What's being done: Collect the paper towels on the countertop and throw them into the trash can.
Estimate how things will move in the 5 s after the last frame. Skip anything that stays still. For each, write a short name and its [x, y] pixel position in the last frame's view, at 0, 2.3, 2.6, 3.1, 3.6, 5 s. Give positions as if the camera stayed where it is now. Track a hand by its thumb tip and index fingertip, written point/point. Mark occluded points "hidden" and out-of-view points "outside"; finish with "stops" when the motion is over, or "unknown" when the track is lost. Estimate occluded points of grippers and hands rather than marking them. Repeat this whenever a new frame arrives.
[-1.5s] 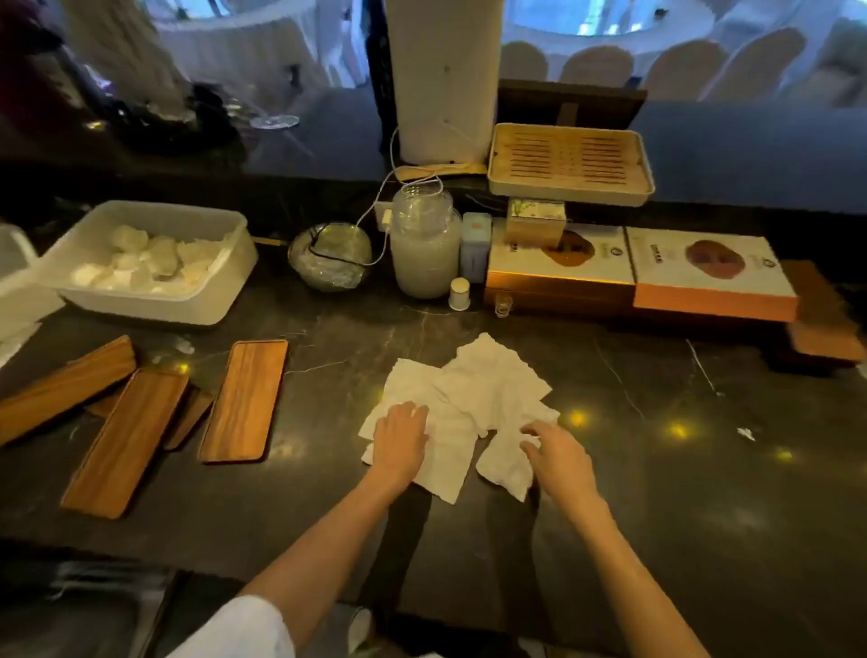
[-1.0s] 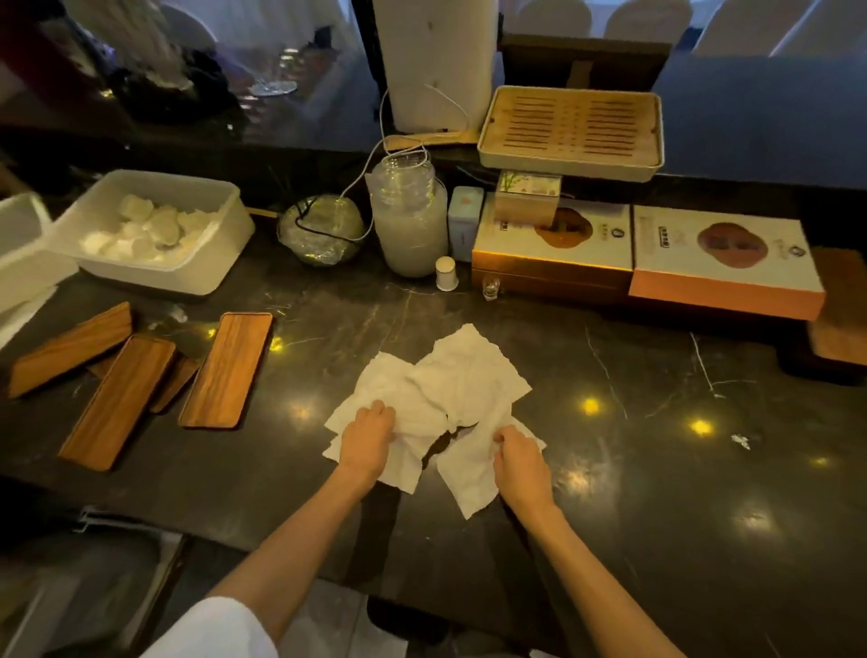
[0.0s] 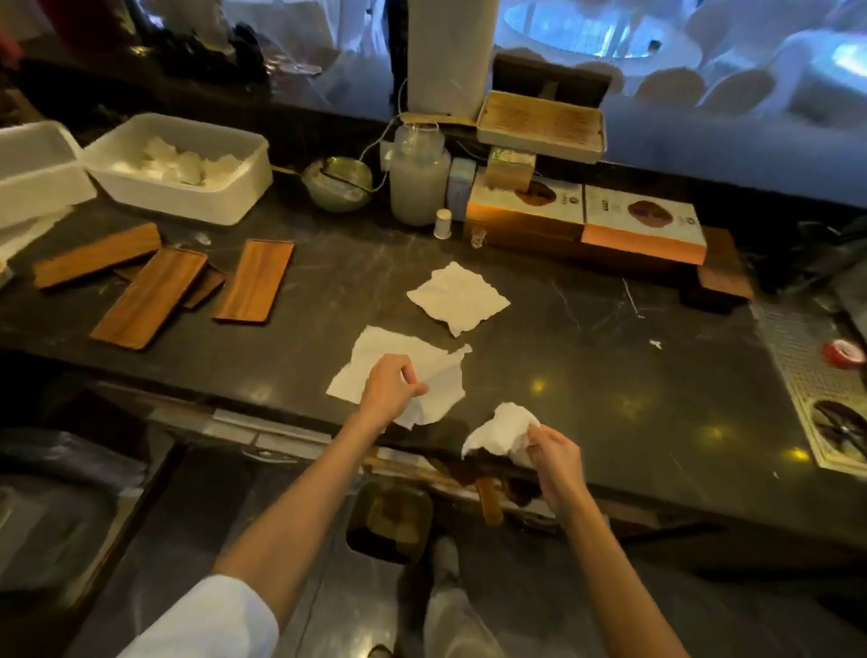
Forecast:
white paper towel: [431, 373] [361, 519] stops
white paper towel: [501, 431] [353, 530] [353, 530] hidden hidden hidden
white paper towel: [373, 369] [373, 369] [373, 369] [373, 369] [373, 369] [394, 387]
white paper towel: [458, 297] [458, 297] [458, 297] [458, 297] [458, 297] [463, 348]
left hand: [425, 384]/[414, 388] [357, 538]/[354, 530] [290, 557]/[286, 550] [293, 471]/[296, 465] [388, 377]/[387, 374] [394, 393]/[397, 373]
right hand: [527, 429]/[521, 427] [387, 528]/[387, 518] [341, 527]/[343, 511] [336, 500]/[335, 491] [483, 399]/[483, 386] [475, 354]/[467, 349]

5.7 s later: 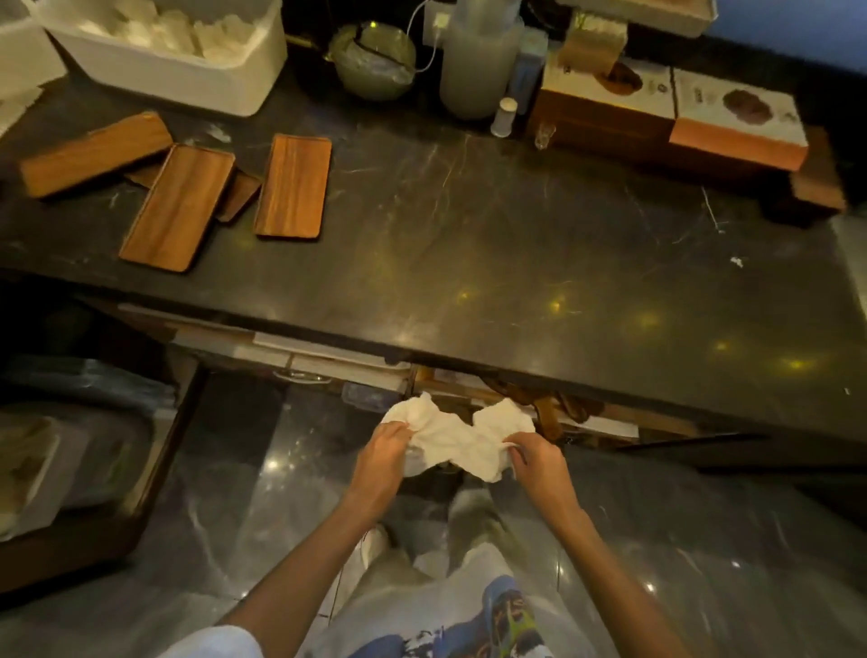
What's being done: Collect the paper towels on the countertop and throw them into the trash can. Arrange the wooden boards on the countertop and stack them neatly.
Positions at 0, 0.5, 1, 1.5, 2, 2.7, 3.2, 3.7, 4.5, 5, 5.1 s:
white paper towel: [427, 434] [386, 454] [421, 458] [422, 433] [430, 438] hidden hidden hidden hidden hidden hidden
white paper towel: [493, 437] [445, 436] [444, 446] [440, 425] hidden hidden hidden hidden hidden hidden hidden
left hand: [412, 448]/[412, 424] [367, 468]/[367, 463] [404, 473]/[405, 464] [422, 446]/[415, 435] [422, 454]/[417, 442] [351, 482]/[348, 472] [347, 459]/[340, 431] [392, 360]/[385, 336] [271, 245]/[269, 235] [206, 172]/[212, 181] [217, 180]/[221, 191]
right hand: [512, 450]/[504, 443] [467, 439]/[456, 430] [453, 439]/[451, 438] [440, 436]/[440, 430] [442, 440]/[442, 433] [413, 458]/[420, 440] [451, 448]/[457, 419] [509, 375]/[514, 348] [369, 247]/[372, 238] [291, 178]/[300, 172] [293, 179]/[303, 175]

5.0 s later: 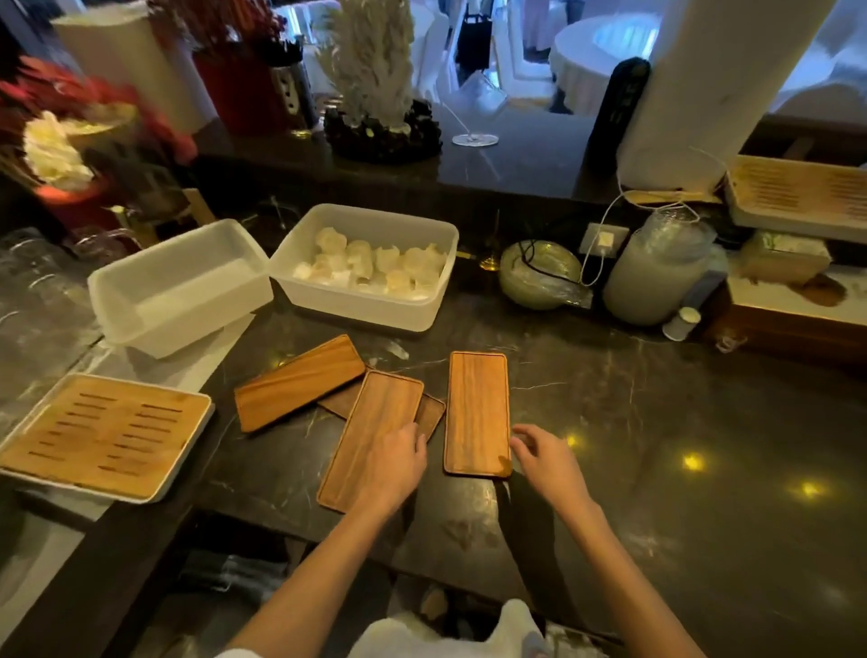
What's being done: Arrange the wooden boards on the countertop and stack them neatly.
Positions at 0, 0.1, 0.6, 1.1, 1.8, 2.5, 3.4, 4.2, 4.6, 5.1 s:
rectangular wooden board: [478, 412] [478, 412] [478, 412] [483, 418] [570, 492] [689, 571] [866, 634] outside outside outside
left hand: [423, 432]/[422, 434] [427, 433]/[428, 443] [453, 441]/[445, 446] [452, 457]/[448, 451] [510, 464]/[517, 456] [606, 543]/[612, 530] [747, 600]/[740, 585] [800, 653]/[763, 588] outside/[775, 599] outside/[768, 585]
right hand: [510, 439]/[511, 425] [507, 435]/[509, 423] [506, 386]/[510, 372] [499, 356]/[497, 356] [658, 545]/[655, 535] [797, 626]/[787, 616] outside outside outside outside

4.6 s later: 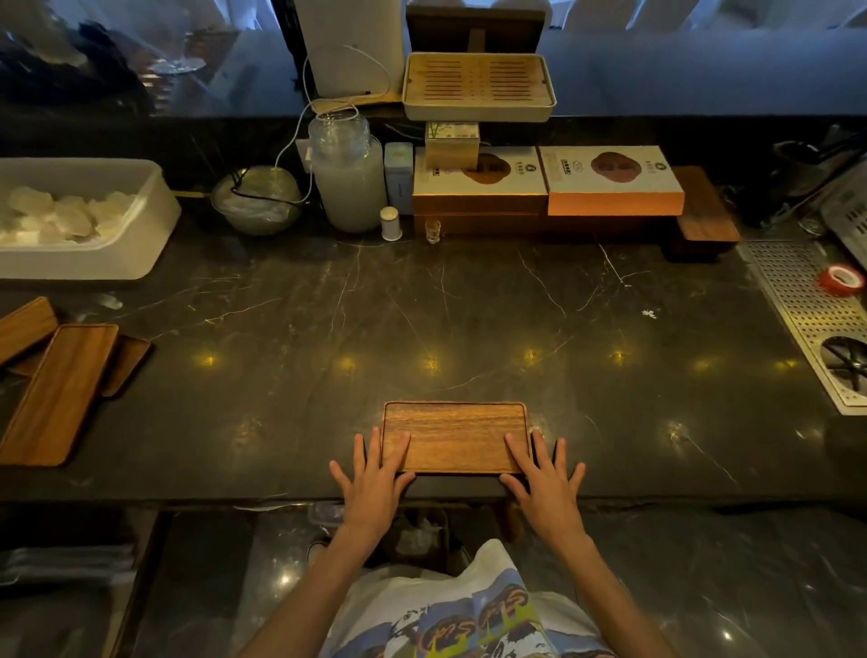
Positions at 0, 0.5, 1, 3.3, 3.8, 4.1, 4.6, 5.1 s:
rectangular wooden board: [455, 437] [449, 436] [413, 421] stops
rectangular wooden board: [60, 395] [60, 395] [60, 395] [453, 430] [455, 432] [451, 430] stops
left hand: [411, 470]/[402, 429] [408, 475]/[380, 418] [167, 402]/[174, 397] [381, 428]/[380, 415] [385, 422]/[395, 412] stops
right hand: [504, 475]/[513, 433] [498, 473]/[509, 430] [284, 388]/[279, 394] [538, 441]/[527, 425] stops

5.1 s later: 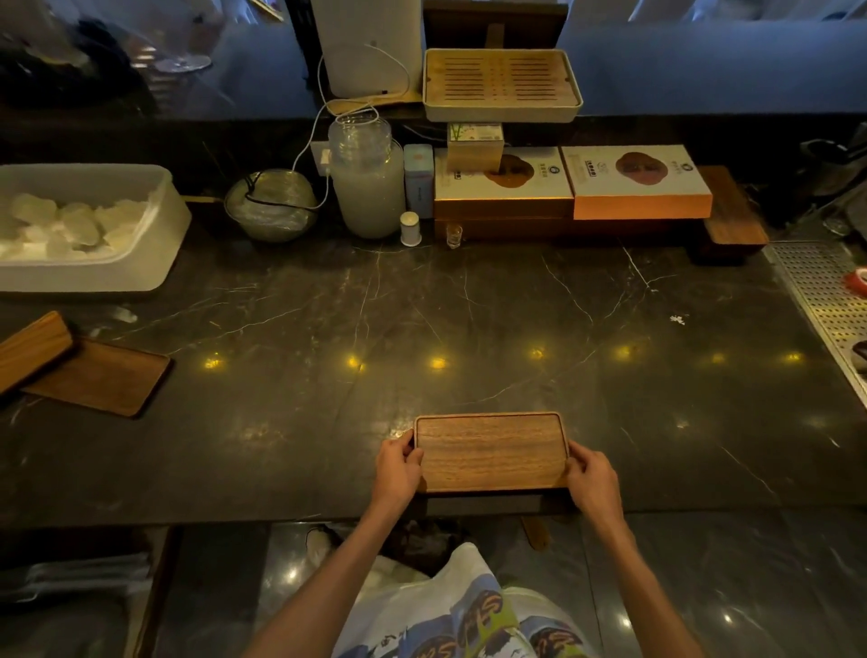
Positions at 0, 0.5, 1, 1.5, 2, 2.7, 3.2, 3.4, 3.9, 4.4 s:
rectangular wooden board: [492, 452] [520, 442] stops
light brown wooden board: [31, 349] [31, 349] [31, 349] [20, 374] [114, 344] [372, 407] [494, 451] [498, 445] [495, 449] [494, 452]
left hand: [421, 446]/[426, 433] [269, 395]/[282, 393] outside outside [1, 368]/[8, 351] [290, 394]/[296, 377] [417, 455]/[419, 443] [421, 451]/[425, 437] stops
right hand: [571, 458]/[565, 440] [408, 398]/[408, 391] [67, 344]/[78, 344] [51, 339]/[66, 334] [157, 340]/[163, 336] [442, 443]/[447, 441] [576, 477]/[575, 467] [582, 469]/[578, 459] [576, 474]/[571, 456] [566, 455]/[586, 433]

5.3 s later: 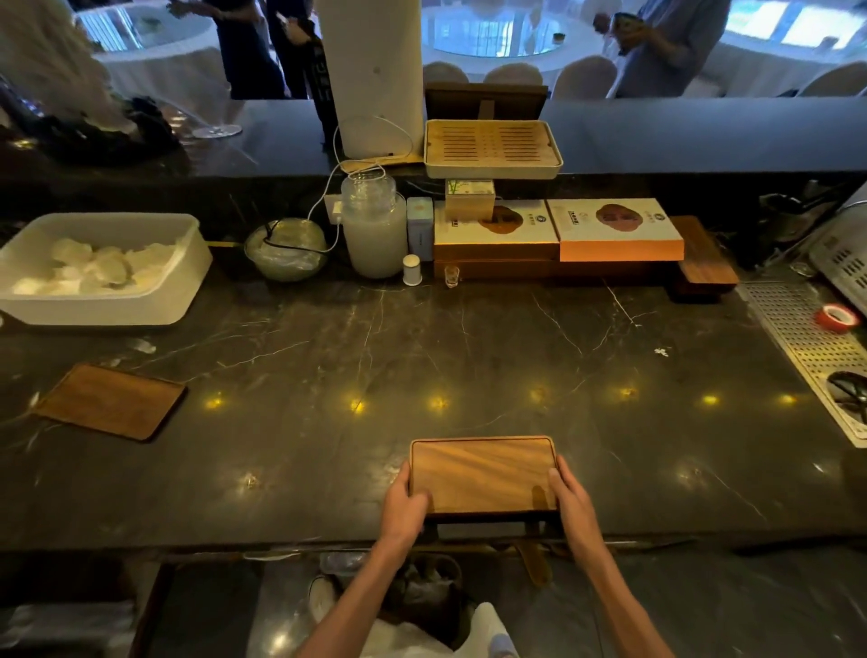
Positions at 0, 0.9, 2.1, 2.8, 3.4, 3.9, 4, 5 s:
light brown wooden board: [484, 475] [354, 422] [354, 422] hidden hidden hidden hidden [518, 447]
dark brown wooden board: [110, 400] [110, 400] [340, 452] [479, 473] [487, 476] [486, 475] [487, 475] [515, 443]
left hand: [425, 491]/[419, 457] [63, 399]/[79, 392] [278, 432]/[272, 417] [407, 476]/[404, 460] [414, 477]/[414, 475] [409, 477]/[412, 475] [409, 478]/[411, 475] [453, 467]/[446, 433]
right hand: [551, 470]/[558, 455] [182, 400]/[182, 395] [389, 493]/[423, 465] [563, 478]/[553, 445] [562, 479]/[558, 454] [564, 479]/[560, 455] [563, 479]/[558, 455] [568, 480]/[575, 446]

